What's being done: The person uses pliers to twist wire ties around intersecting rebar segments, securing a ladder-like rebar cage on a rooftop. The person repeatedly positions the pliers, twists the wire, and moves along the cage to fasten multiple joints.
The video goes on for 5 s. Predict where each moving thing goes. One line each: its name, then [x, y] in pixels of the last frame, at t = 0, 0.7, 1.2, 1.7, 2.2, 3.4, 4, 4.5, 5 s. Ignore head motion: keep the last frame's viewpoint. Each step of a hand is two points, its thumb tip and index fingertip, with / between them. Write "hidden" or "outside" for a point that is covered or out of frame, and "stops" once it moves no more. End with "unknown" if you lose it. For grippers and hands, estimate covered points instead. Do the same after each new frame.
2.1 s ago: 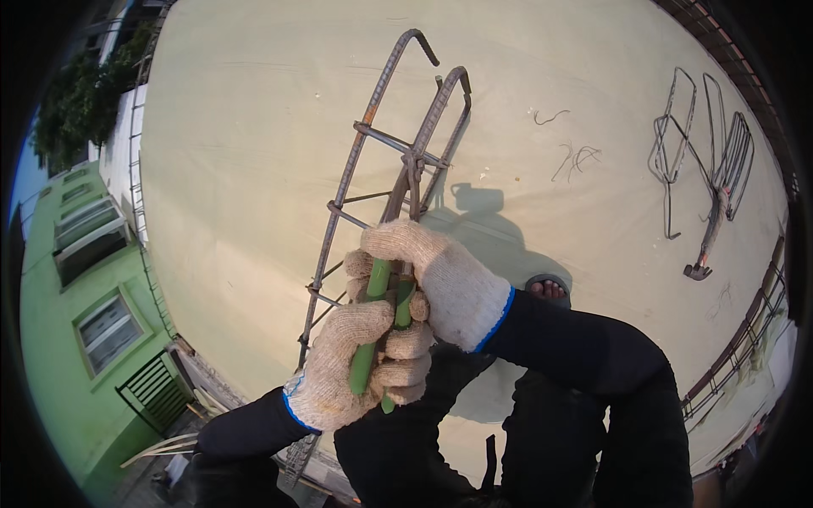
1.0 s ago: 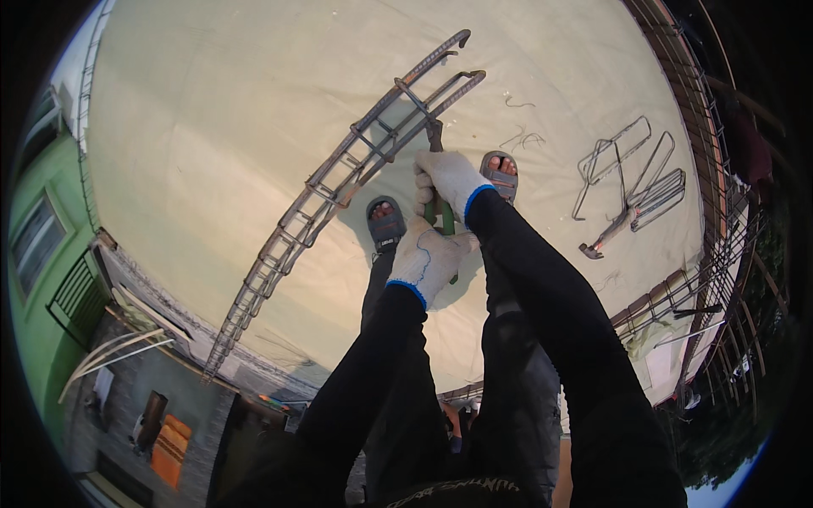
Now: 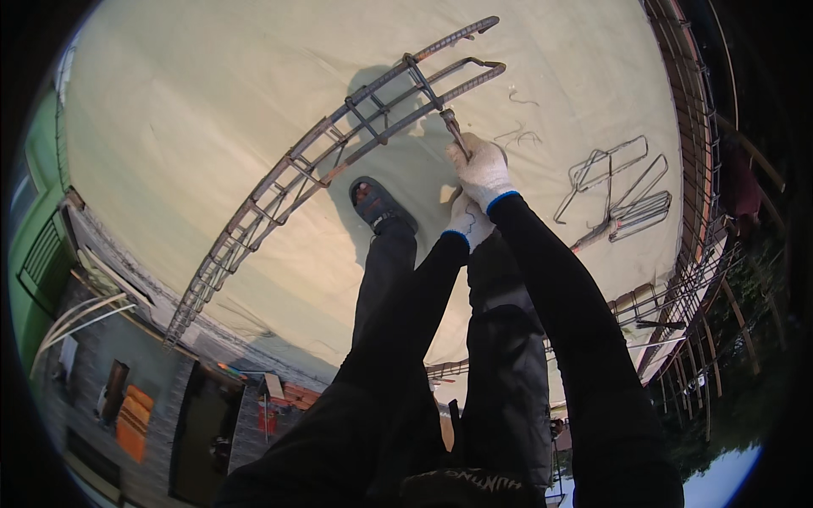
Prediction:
green-handled pliers: [465, 155] [482, 121] [534, 173] [501, 182] [487, 157] [450, 151] [436, 158] [482, 137] [469, 129]
left hand: [505, 209]/[499, 192] [425, 122]/[419, 106] [431, 89]/[414, 83] [459, 121]/[452, 119] [443, 147]/[439, 140] [416, 129]/[415, 127] [428, 113]/[420, 107] [424, 111]/[425, 101] [420, 110]/[420, 101]
right hand: [450, 149]/[460, 150] [469, 109]/[470, 107] [524, 167]/[522, 163] [492, 174]/[485, 173] [478, 152]/[464, 147] [429, 130]/[422, 132] [420, 137]/[417, 145] [457, 124]/[459, 123] [443, 113]/[442, 110]

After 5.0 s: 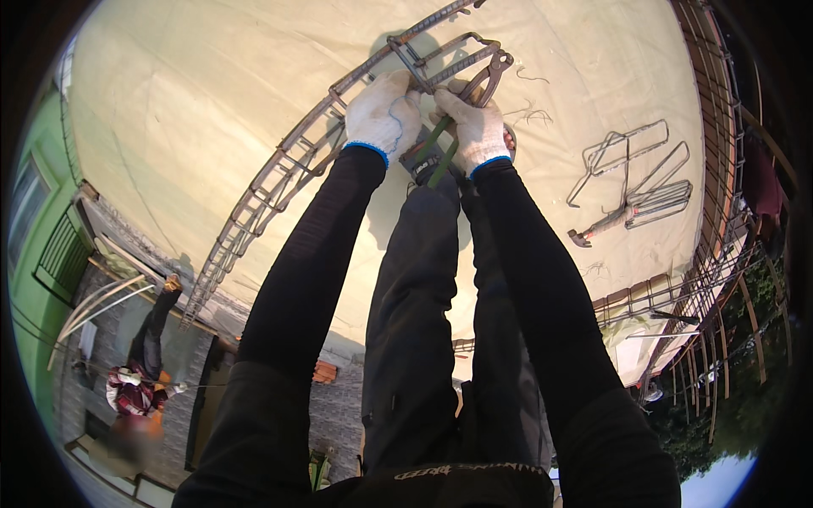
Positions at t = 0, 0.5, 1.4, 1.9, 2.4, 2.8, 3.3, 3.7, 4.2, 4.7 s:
green-handled pliers: [467, 109] [462, 102] [460, 91] [467, 98] [454, 117] [467, 136] [556, 160] [457, 231] [401, 139] [483, 52]
long rebar cage: [295, 155] [297, 154] [298, 149] [299, 148] [293, 153] [283, 168] [262, 192] [253, 208] [273, 186] [261, 189]
left hand: [412, 91]/[413, 81] [409, 90]/[409, 83] [408, 86]/[413, 78] [422, 92]/[422, 85] [400, 87]/[402, 75] [399, 183]/[393, 173] [319, 159]/[335, 153] [327, 153]/[347, 160] [348, 142]/[372, 148] [339, 154]/[359, 147]
right hand: [439, 93]/[439, 89] [439, 87]/[438, 83] [434, 76]/[440, 75] [428, 77]/[440, 86] [429, 103]/[433, 106] [444, 144]/[455, 135] [538, 152]/[541, 149] [453, 244]/[446, 219] [403, 158]/[401, 144] [501, 74]/[480, 68]

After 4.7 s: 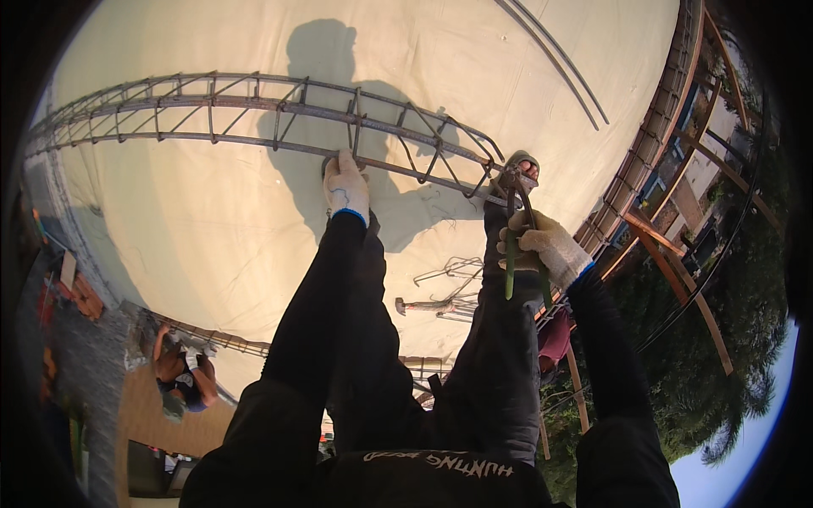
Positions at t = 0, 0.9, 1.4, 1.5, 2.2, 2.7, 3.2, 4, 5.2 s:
green-handled pliers: [521, 226] [539, 194] [531, 176] [534, 175] [548, 171] [539, 149] [553, 164] [531, 172] [544, 186]
long rebar cage: [267, 112] [345, 125] [418, 149] stops
left hand: [341, 150]/[351, 156] [325, 146]/[339, 140] [517, 192]/[511, 190] [518, 180]/[528, 176] [488, 150]/[506, 150] [499, 136]/[519, 135] [506, 139]/[522, 142] [529, 159]/[526, 155] [525, 153]/[528, 159]
right hand: [521, 243]/[509, 226] [535, 195]/[525, 195] [540, 186]/[539, 173] [543, 183]/[541, 171] [561, 169]/[559, 184] [572, 155]/[565, 132] [573, 174]/[580, 180] [549, 196]/[555, 197] [558, 195]/[552, 207]

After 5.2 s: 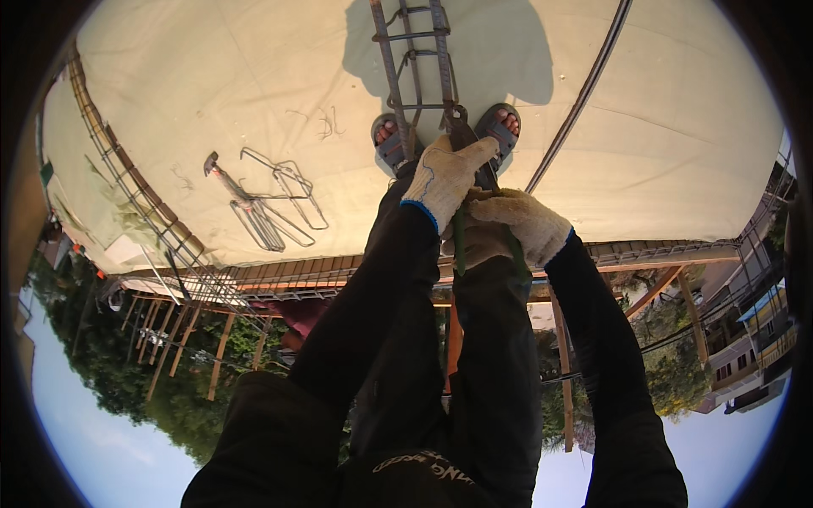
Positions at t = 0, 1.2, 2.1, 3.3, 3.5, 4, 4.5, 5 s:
green-handled pliers: [470, 184] [482, 186] [463, 171] [412, 189] [404, 188] [419, 239] [431, 272] [402, 259]
long rebar cage: [412, 38] [412, 38] [412, 38] [412, 38] [412, 38] [412, 38] [410, 19] outside
left hand: [492, 141]/[480, 151] [468, 135]/[488, 134] [487, 162]/[465, 161] [437, 164]/[437, 172] [402, 195]/[422, 177] [429, 250]/[439, 208] [442, 281]/[455, 249] [414, 271]/[427, 235]
right hand: [480, 204]/[453, 208] [490, 207]/[493, 221] [448, 212]/[450, 211] [402, 212]/[407, 219] [464, 138]/[460, 132] [459, 110]/[458, 110] [395, 81]/[423, 88] [453, 80]/[458, 57]

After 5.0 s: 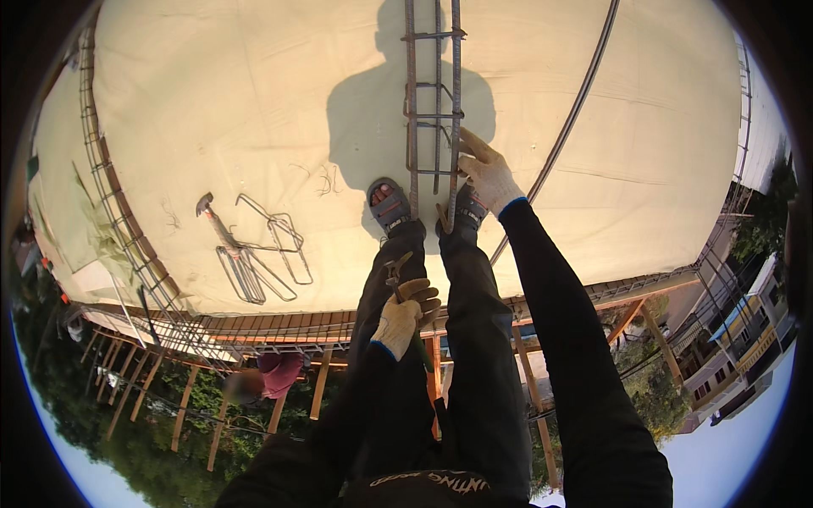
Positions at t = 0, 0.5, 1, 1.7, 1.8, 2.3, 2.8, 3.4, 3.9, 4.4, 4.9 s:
green-handled pliers: [405, 305] [392, 296] [420, 297] [471, 180] [478, 181] [483, 181] [487, 182] [477, 183] [498, 173] stops
long rebar cage: [433, 70] [429, 52] stops
left hand: [417, 315]/[426, 284] [408, 312]/[416, 281] [429, 315]/[447, 297] [455, 179]/[463, 190] [459, 181]/[469, 190] [468, 180]/[483, 186] [489, 157]/[456, 188] [532, 260]/[450, 224] [573, 228]/[468, 215] [580, 216]/[488, 211] [570, 196]/[539, 204]
right hand: [459, 152]/[460, 132] [479, 134]/[475, 133] [478, 211]/[465, 212] [490, 187]/[490, 209] [493, 184]/[490, 206] [494, 178]/[485, 202] [500, 161]/[480, 173] [452, 170]/[443, 187] [491, 159]/[466, 173] [482, 162]/[470, 178] [491, 187]/[496, 185]

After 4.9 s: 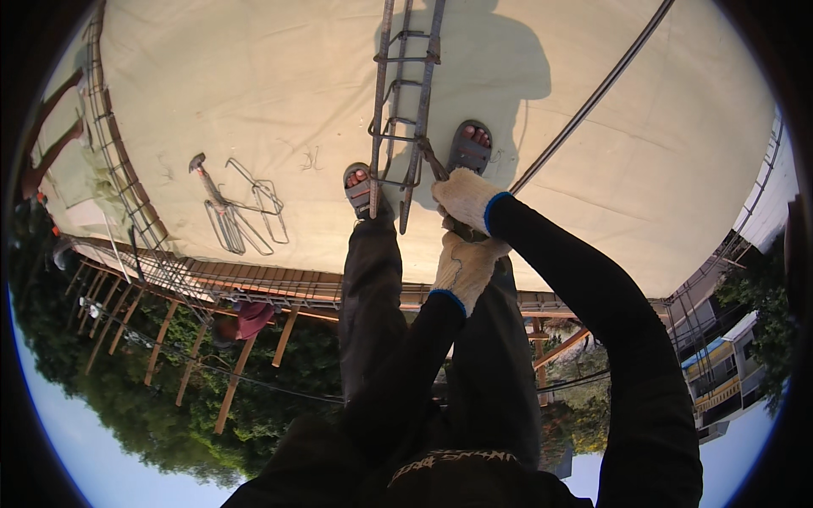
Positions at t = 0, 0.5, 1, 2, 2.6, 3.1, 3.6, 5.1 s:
green-handled pliers: [452, 197] [445, 205] [458, 207] [436, 209] [438, 201] [443, 203] [443, 201] [451, 211]
left hand: [507, 238]/[482, 233] [460, 238]/[475, 221] [475, 254]/[470, 251] [447, 263]/[457, 240] [472, 226]/[444, 215] [474, 233]/[456, 227] [472, 240]/[466, 227] [475, 243]/[471, 240]
right hand: [443, 205]/[449, 203] [420, 171]/[425, 197] [417, 172]/[429, 189] [407, 162]/[415, 180] [407, 177]/[418, 184] [405, 180]/[417, 192] [421, 192]/[424, 194] [417, 181]/[424, 185]

